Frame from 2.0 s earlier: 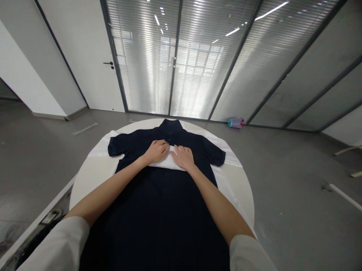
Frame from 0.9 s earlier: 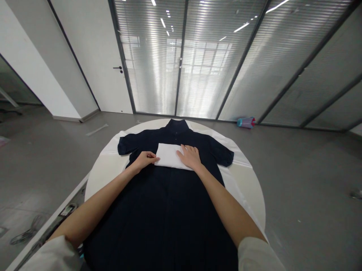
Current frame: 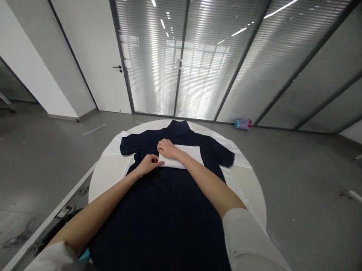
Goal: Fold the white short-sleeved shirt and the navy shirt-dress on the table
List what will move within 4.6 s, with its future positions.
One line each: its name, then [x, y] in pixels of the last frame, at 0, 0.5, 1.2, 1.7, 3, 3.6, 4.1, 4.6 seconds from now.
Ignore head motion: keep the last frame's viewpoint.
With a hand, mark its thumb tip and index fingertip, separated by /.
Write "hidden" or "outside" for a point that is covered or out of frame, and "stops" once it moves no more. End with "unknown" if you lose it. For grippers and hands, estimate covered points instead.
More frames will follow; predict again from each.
left hand: [166, 162]/[159, 165] [163, 161]/[156, 165] [164, 162]/[159, 167] [164, 161]/[160, 166] [188, 152]/[190, 145] [202, 158]/[201, 157] [203, 159]/[201, 156] [189, 147]/[191, 144]
right hand: [159, 149]/[159, 153] [161, 146]/[159, 150] [159, 149]/[159, 150] [159, 148]/[159, 150] [203, 162]/[200, 162] [203, 161]/[201, 160] [204, 165]/[201, 167] [195, 151]/[193, 147]

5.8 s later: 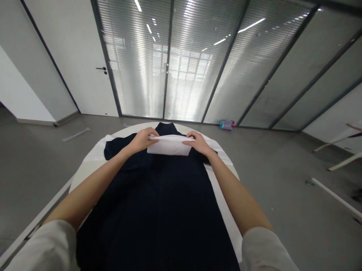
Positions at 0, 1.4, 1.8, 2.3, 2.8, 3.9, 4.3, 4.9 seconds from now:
folded white shirt: [169, 145] [171, 166] [178, 170] [227, 178] [239, 187] [227, 178] stops
left hand: [158, 140]/[158, 139] [171, 181]/[175, 174] [173, 180]/[174, 177] [203, 181]/[204, 176] [211, 180]/[208, 166] [210, 176]/[207, 162] unknown
right hand: [183, 143]/[185, 140] [177, 159]/[180, 160] [185, 164]/[185, 164] [236, 181]/[234, 174] [251, 194]/[248, 188] [228, 178]/[236, 171] [227, 175]/[234, 169] [218, 164]/[224, 157]

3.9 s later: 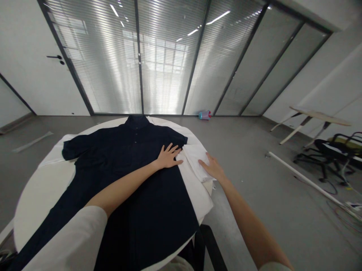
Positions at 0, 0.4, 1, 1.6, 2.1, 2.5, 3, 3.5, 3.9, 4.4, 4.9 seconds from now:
navy shirt-dress: [129, 190] [129, 190] [129, 190] [129, 190] [129, 190] [129, 190] [129, 190] [129, 190] [120, 184] [122, 188] [126, 183]
right hand: [199, 160]/[206, 153] [198, 158]/[205, 151] [190, 149]/[195, 142] [183, 150]/[189, 143] [174, 148]/[180, 137] unknown

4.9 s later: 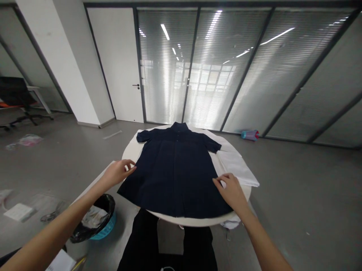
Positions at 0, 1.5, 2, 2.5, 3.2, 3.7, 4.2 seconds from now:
left hand: [137, 168]/[136, 167] [140, 134]/[137, 134] [153, 124]/[152, 123] [164, 139]/[166, 135] [168, 139]/[169, 135] [169, 141]/[169, 136] [208, 150]/[210, 147]
right hand: [213, 179]/[214, 182] [186, 152]/[187, 147] [186, 152]/[187, 147] [187, 152]/[187, 148] [187, 153]/[187, 150] [216, 143]/[219, 142] unknown

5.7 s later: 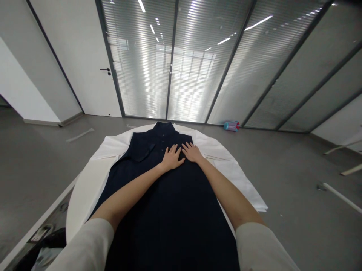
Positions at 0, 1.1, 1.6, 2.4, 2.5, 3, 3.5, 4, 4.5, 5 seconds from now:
left hand: [184, 158]/[182, 149] [182, 157]/[179, 148] [157, 152]/[156, 146] [160, 127]/[159, 124] [158, 131]/[159, 129] [156, 137]/[158, 137] [160, 137]/[161, 133] [159, 138]/[157, 132] [160, 139]/[159, 135] [159, 190]/[166, 184]
right hand: [182, 150]/[182, 144] [180, 148]/[182, 143] [181, 148]/[183, 144] [182, 148]/[183, 145] [183, 148]/[184, 146] [169, 139]/[168, 131] [163, 138]/[167, 135] [161, 139]/[168, 134] [170, 135]/[175, 132] [185, 163]/[184, 162]

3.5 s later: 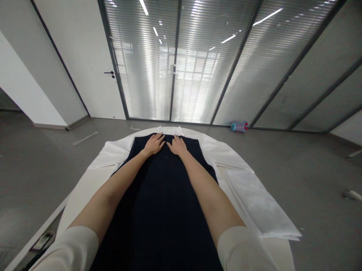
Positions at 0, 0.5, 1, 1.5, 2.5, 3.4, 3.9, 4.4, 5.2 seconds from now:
left hand: [163, 142]/[164, 137] [162, 142]/[160, 135] [163, 143]/[162, 140] [162, 208]/[170, 199] outside outside outside outside outside
right hand: [167, 143]/[172, 139] [164, 144]/[172, 138] [175, 139]/[180, 136] [193, 173]/[191, 171] outside outside outside outside outside

